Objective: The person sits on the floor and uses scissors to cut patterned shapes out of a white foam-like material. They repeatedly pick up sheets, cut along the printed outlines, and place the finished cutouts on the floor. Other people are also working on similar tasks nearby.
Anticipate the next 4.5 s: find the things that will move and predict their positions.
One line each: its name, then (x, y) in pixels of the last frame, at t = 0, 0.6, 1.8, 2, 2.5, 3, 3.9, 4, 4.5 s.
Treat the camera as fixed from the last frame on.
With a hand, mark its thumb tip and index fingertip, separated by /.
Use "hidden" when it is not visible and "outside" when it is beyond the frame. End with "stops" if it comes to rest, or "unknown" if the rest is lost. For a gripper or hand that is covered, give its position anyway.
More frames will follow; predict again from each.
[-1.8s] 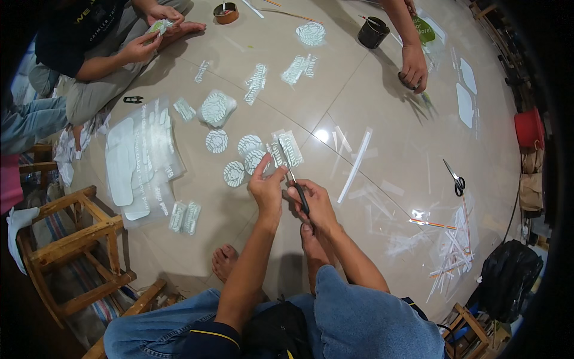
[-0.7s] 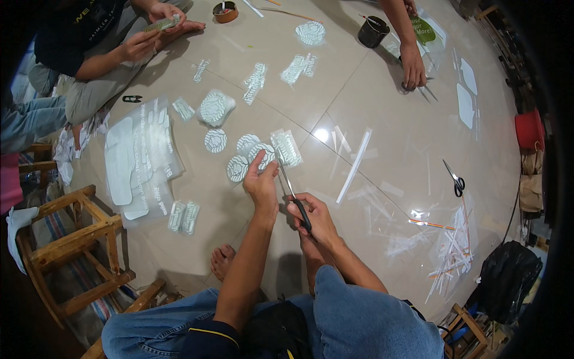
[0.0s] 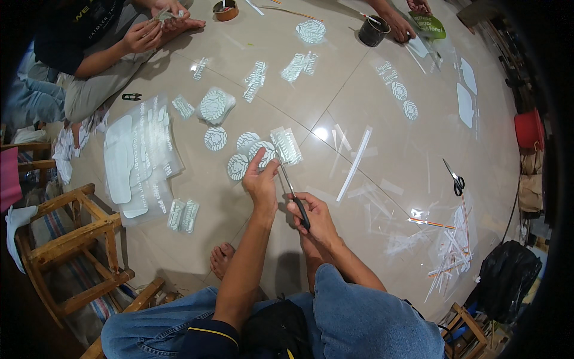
large black-handled scissors: (293, 194) (294, 188) (339, 154) (334, 165) (314, 195) (312, 196) (315, 187) (317, 185) (319, 177)
clear sheet with two round patterned decals: (249, 160) (252, 160) (296, 148) (290, 146) (269, 131) (269, 132) (283, 137) (286, 137) (291, 140)
left hand: (275, 160)/(264, 150) (278, 162)/(267, 150) (310, 172)/(309, 153) (304, 163)/(297, 136) (293, 150)/(277, 122) (294, 153)/(279, 123) (306, 164)/(291, 127) (308, 165)/(293, 128) (311, 170)/(299, 133)
right hand: (289, 204)/(287, 199) (289, 196)/(287, 194) (323, 168)/(331, 148) (321, 180)/(326, 163) (310, 216)/(307, 199) (306, 214)/(304, 197) (308, 206)/(314, 173) (308, 203)/(315, 171) (311, 194)/(318, 163)

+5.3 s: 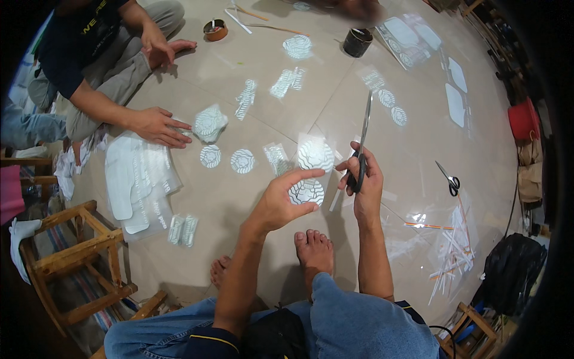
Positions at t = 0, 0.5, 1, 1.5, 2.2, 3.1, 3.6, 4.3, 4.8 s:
large black-handled scissors: (361, 151) (349, 153) (334, 159) (313, 200) (303, 204) (306, 200) (309, 195) (313, 181) (318, 192)
clear sheet with two round patterned decals: (311, 172) (307, 192) (298, 168) (259, 152) (258, 152) (269, 153) (276, 154) (284, 155) (253, 156)
left hand: (315, 208)/(321, 173) (283, 213)/(295, 188) (301, 171)/(281, 152) (279, 166)/(266, 142) (281, 166)/(266, 141) (289, 176)/(272, 140) (296, 179)/(281, 140) (303, 185)/(291, 145) (256, 167)/(253, 146)
right hand: (350, 157)/(353, 144) (335, 174)/(340, 152) (314, 168)/(328, 157) (306, 218)/(306, 200) (297, 226)/(297, 205) (300, 220)/(300, 199) (302, 213)/(303, 194) (307, 196)/(307, 180) (314, 197)/(310, 192)

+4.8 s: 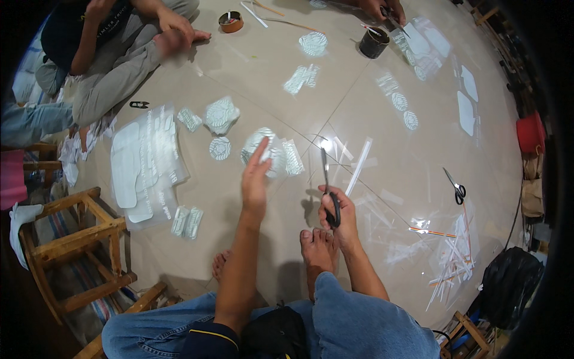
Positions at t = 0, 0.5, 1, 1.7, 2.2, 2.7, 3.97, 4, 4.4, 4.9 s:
large black-handled scissors: (328, 191) (291, 215) (265, 201) (266, 197) (266, 197) (257, 186) (374, 103) (368, 107) (346, 166) (373, 190)
clear sheet with two round patterned decals: (265, 151) (240, 164) (242, 162) (243, 161) (243, 161) (232, 171) (237, 153) stops
clear sheet with white lettering and round decals: (397, 100) (397, 100) (397, 100) (397, 100) (397, 100) (397, 100) (384, 107) (380, 110) (356, 129) (357, 129)
long white offcut strip: (358, 170) (358, 170) (358, 170) (358, 170) (358, 170) (358, 170) (358, 170) (358, 170) (358, 170) (387, 202)
left hand: (267, 162)/(265, 140) (239, 167)/(229, 161) (243, 170)/(234, 165) (245, 171)/(236, 164) (246, 170)/(236, 163) (245, 173)/(235, 164) (274, 170)/(265, 154) (275, 170)/(267, 154) (308, 159)/(307, 139) (330, 141)/(325, 124)
right hand: (324, 195)/(320, 190) (287, 224)/(284, 217) (261, 212)/(262, 200) (260, 207)/(264, 190) (260, 209)/(264, 190) (252, 197)/(256, 180) (376, 120)/(382, 105) (371, 124)/(377, 108) (350, 181)/(355, 160) (368, 204)/(379, 186)

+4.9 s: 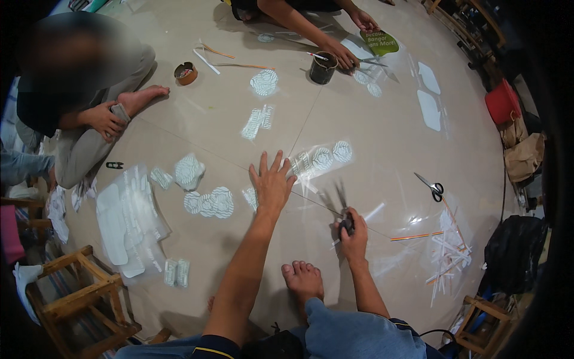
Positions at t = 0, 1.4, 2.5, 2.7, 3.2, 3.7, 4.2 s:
large black-handled scissors: (344, 214) (312, 166) (297, 242) (296, 243) (297, 243) (296, 242) (297, 224)
clear sheet with white lettering and round decals: (318, 160) (291, 202) (287, 201) (286, 201) (287, 202) (287, 202) (284, 209)
left hand: (294, 177)/(287, 161) (277, 213)/(267, 200) (282, 217)/(267, 206) (282, 216)/(267, 206) (283, 217)/(268, 206) (282, 217)/(268, 206) (289, 221)/(276, 209)
right hand: (342, 228)/(350, 209) (309, 183)/(315, 166) (294, 254)/(297, 235) (294, 255)/(296, 235) (295, 255)/(296, 236) (293, 255)/(296, 236) (293, 233)/(296, 217)

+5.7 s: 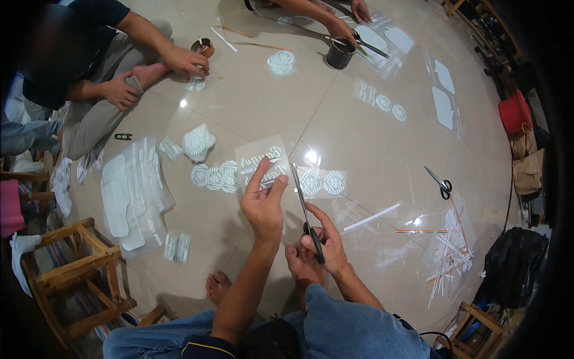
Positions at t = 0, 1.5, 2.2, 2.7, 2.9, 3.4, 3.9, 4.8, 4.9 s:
large black-handled scissors: (307, 221) (304, 203) (318, 201) (304, 221) (298, 222) (296, 221) (296, 221) (321, 181) (315, 174)
clear sheet with white lettering and round decals: (264, 166) (271, 168) (275, 168) (254, 166) (252, 167) (252, 169) (254, 168) (271, 173) (274, 176)
left hand: (282, 177)/(266, 160) (294, 183)/(277, 164) (291, 183)/(281, 166) (271, 176)/(262, 158) (271, 177)/(260, 159) (272, 178)/(260, 161) (273, 179)/(262, 161) (278, 182)/(279, 163) (276, 183)/(278, 164)
right hand: (301, 238)/(306, 206) (298, 220)/(304, 190) (312, 217)/(317, 189) (302, 240)/(302, 208) (295, 241)/(296, 208) (292, 240)/(293, 208) (292, 241)/(294, 208) (306, 197)/(314, 177) (300, 189)/(310, 172)

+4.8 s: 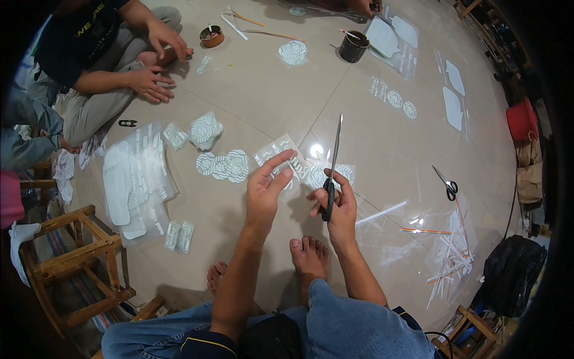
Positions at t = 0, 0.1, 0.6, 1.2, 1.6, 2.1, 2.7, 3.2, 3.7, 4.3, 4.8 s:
large black-handled scissors: (332, 175) (327, 168) (298, 172) (295, 220) (293, 216) (292, 216) (294, 216) (292, 211) (285, 196) (329, 205) (333, 206)
clear sheet with white lettering and round decals: (282, 163) (284, 167) (261, 176) (258, 169) (262, 170) (263, 169) (264, 169) (269, 172) (268, 171) (277, 167) (276, 158)
left hand: (289, 174)/(290, 154) (287, 174)/(289, 155) (269, 179)/(257, 165) (268, 178)/(259, 157) (272, 178)/(262, 156) (273, 180)/(264, 157) (273, 179)/(260, 154) (276, 184)/(264, 158) (275, 184)/(264, 163) (270, 179)/(273, 161) (279, 183)/(278, 167)
right hand: (316, 190)/(325, 170) (311, 182)/(321, 165) (287, 183)/(294, 167) (292, 235)/(294, 208) (288, 229)/(290, 204) (288, 229)/(290, 203) (288, 230)/(291, 205) (287, 222)/(291, 199) (278, 204)/(282, 186) (324, 212)/(328, 196) (328, 214)/(333, 198)

